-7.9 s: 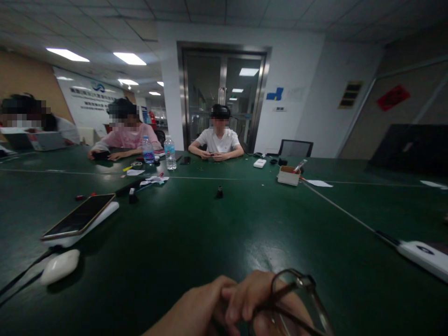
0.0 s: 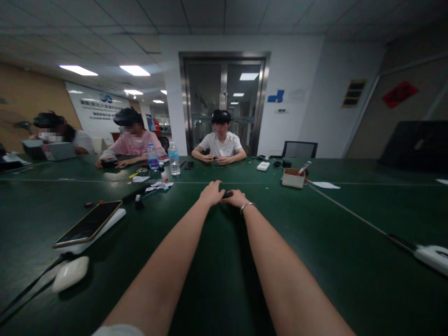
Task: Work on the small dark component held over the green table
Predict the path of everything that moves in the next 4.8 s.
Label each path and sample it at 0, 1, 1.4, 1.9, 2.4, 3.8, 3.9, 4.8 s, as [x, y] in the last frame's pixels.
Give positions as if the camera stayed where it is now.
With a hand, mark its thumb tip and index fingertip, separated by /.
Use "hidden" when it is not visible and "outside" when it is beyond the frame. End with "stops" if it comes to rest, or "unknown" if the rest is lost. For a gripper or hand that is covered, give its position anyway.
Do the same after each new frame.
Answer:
left hand: [223, 191]/[222, 183] [223, 194]/[226, 192] [221, 191]/[220, 193] stops
right hand: [220, 201]/[226, 194] [222, 200]/[222, 197] [222, 199]/[223, 192] [224, 191]/[224, 193] [226, 190]/[226, 192] [227, 193]/[226, 192] [227, 194]/[226, 191] [227, 196]/[227, 191]

